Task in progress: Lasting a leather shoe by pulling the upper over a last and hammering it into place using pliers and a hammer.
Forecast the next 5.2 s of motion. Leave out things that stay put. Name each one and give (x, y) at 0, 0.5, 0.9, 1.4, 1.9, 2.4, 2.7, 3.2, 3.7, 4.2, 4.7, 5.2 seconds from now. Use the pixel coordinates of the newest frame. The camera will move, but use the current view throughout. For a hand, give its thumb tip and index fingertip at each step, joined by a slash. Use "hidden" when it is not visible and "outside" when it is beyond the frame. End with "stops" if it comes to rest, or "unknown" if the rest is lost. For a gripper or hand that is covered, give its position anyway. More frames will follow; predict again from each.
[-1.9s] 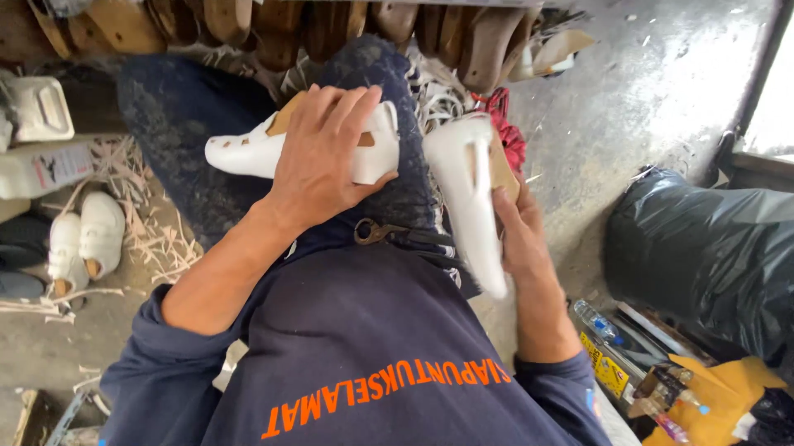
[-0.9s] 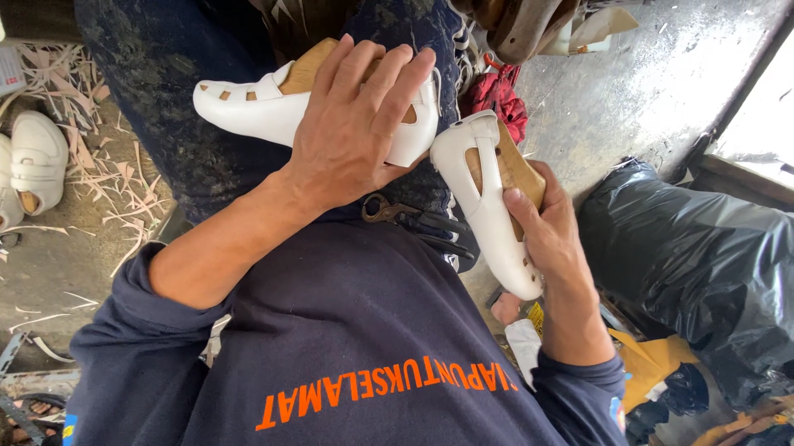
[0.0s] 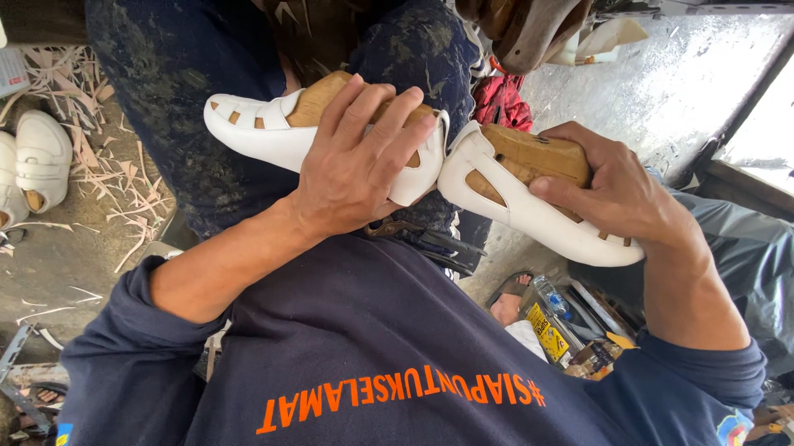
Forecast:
white leather shoe on wooden last: (326, 130) (332, 133) (331, 139) (350, 150) (343, 141) (334, 142) (329, 133) (323, 128) (323, 134) (320, 130) (314, 129) (389, 128)
white leather shoe on wooden last: (536, 192) (549, 191) (539, 203) (536, 221) (528, 212) (517, 213) (508, 217) (495, 224) (529, 199) (538, 190) (540, 196) outside
left hand: (415, 150)/(427, 118) (415, 159)/(426, 128) (411, 180)/(420, 148) (417, 175)/(409, 170) (426, 177)/(419, 155) (422, 167)/(423, 142) (448, 181)/(433, 99) (443, 172)/(427, 97) (446, 176)/(424, 119) (417, 141)/(416, 136) (415, 145)/(419, 137) (425, 157)/(390, 32)
right hand: (535, 185)/(536, 153) (539, 181)/(542, 151) (538, 207)/(539, 158) (522, 223)/(536, 166) (526, 210)/(533, 167) (522, 211)/(529, 174) (532, 211)/(530, 182) (517, 219)/(515, 187) (536, 189)/(539, 162) (546, 184)/(552, 145) (555, 190)/(560, 153) outside

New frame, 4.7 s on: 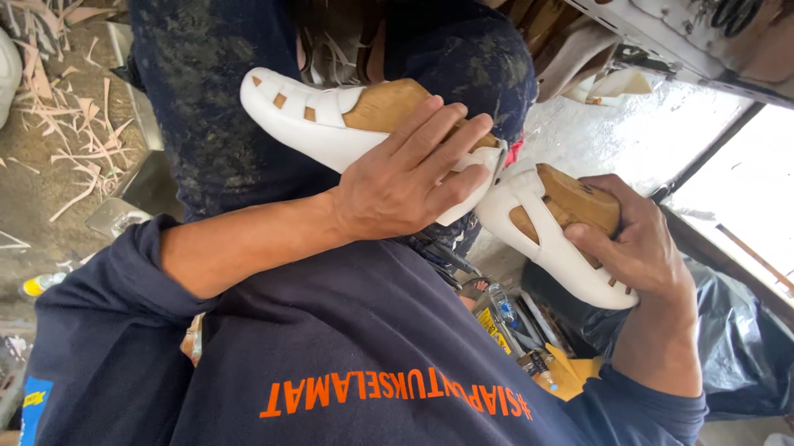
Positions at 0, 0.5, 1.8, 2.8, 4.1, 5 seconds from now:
white leather shoe on wooden last: (370, 134) (467, 158) (397, 184) (435, 215) (389, 169) (392, 190)
white leather shoe on wooden last: (555, 232) (790, 85) outside stops
black metal lasting pincers: (440, 254) (440, 254) (440, 254) (484, 256) (419, 210) (417, 230)
left hand: (472, 172)/(476, 164) (494, 193)/(495, 67) (428, 121)/(429, 109) (438, 251)/(430, 135) (399, 220)/(388, 94) (415, 226)/(389, 121)
right hand: (567, 228)/(574, 192) outside (438, 111)/(458, 108) (464, 277)/(444, 277) (407, 236)/(400, 209) (410, 247)/(406, 233)

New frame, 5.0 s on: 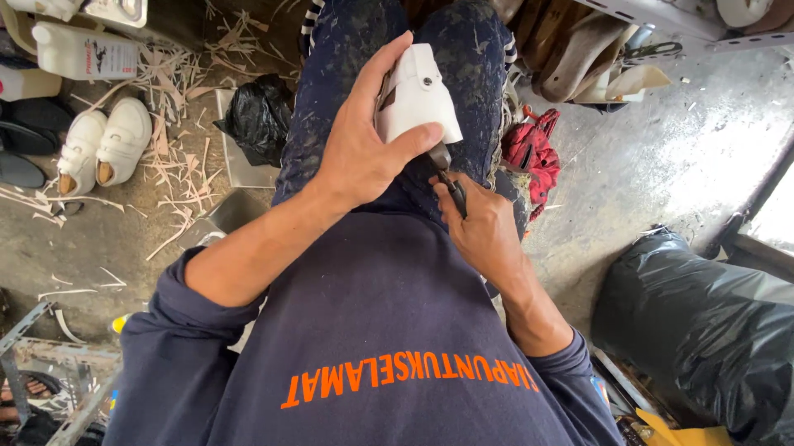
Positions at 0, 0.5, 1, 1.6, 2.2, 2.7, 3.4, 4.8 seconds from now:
white leather shoe on wooden last: (414, 99) (447, 99) (424, 70) (430, 62) (406, 71) (408, 60) (400, 60) (412, 103)
white leather shoe on wooden last: (747, 11) outside outside (545, 181) (536, 174) (572, 141) (587, 136) outside
black metal lasting pincers: (447, 177) (464, 207) stops
left hand: (437, 131)/(408, 40) (493, 146)/(480, 47) (488, 130)/(477, 49) (500, 129)/(497, 38) (495, 124)/(493, 35) (491, 98)/(497, 47) (474, 82)/(494, 58) (441, 46)/(427, 4)

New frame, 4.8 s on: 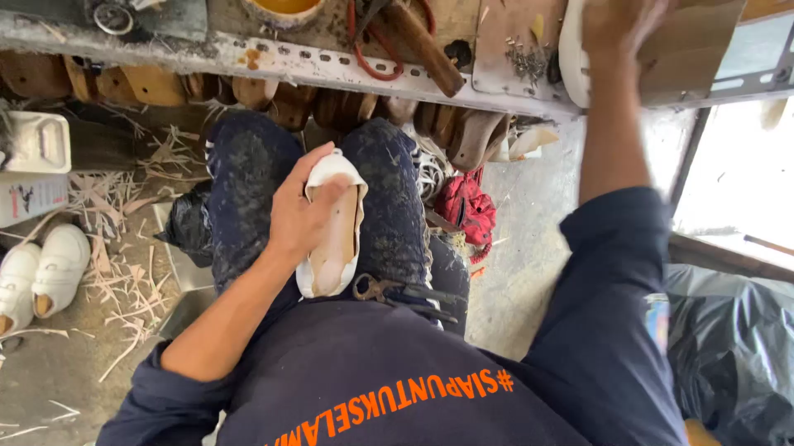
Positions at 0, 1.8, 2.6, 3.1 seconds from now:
white leather shoe on wooden last: (330, 225) (333, 209) (324, 242) (309, 204)
white leather shoe on wooden last: (586, 43) (544, 171) stops
left hand: (345, 177)/(328, 143) (366, 222)/(378, 122) (332, 279)/(333, 270) (310, 227)/(297, 192)

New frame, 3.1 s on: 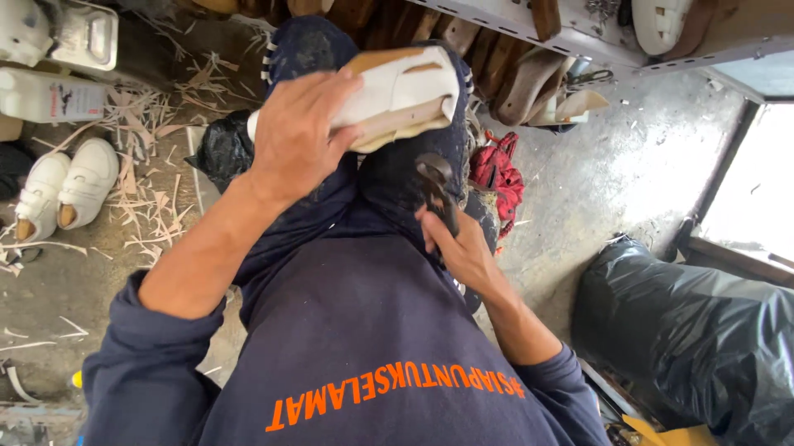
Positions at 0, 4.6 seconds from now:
black metal lasting pincers: (440, 198) (460, 132)
left hand: (357, 133)/(355, 82) (385, 105)/(356, 89)
right hand: (427, 216)/(418, 223) (436, 157)/(476, 116)

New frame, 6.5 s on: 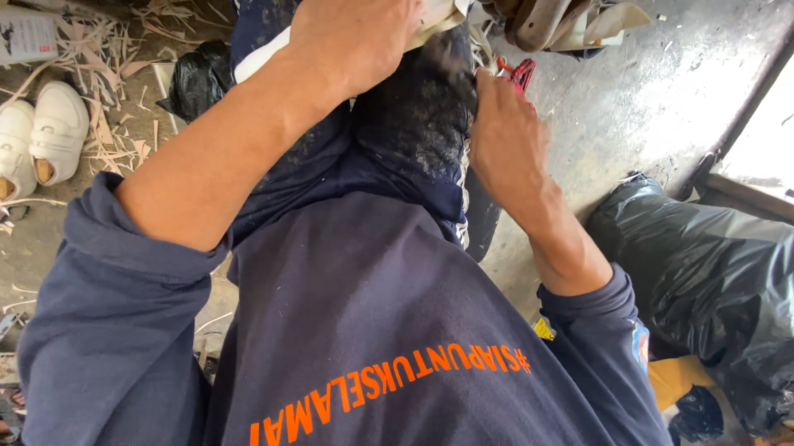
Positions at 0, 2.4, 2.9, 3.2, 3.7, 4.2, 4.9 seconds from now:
white leather shoe on wooden last: (360, 25) hidden hidden hidden (360, 35) (364, 18) (322, 55)
black metal lasting pincers: (462, 68) (472, 61) (474, 61) (460, 41) (425, 45) (438, 145) (365, 120)
right hand: (483, 121)/(485, 76) (470, 85)/(488, 80) (468, 72)/(501, 19) (455, 61)/(487, 8) (428, 82)/(439, 30) (439, 137)/(412, 123) (384, 148)/(371, 102)

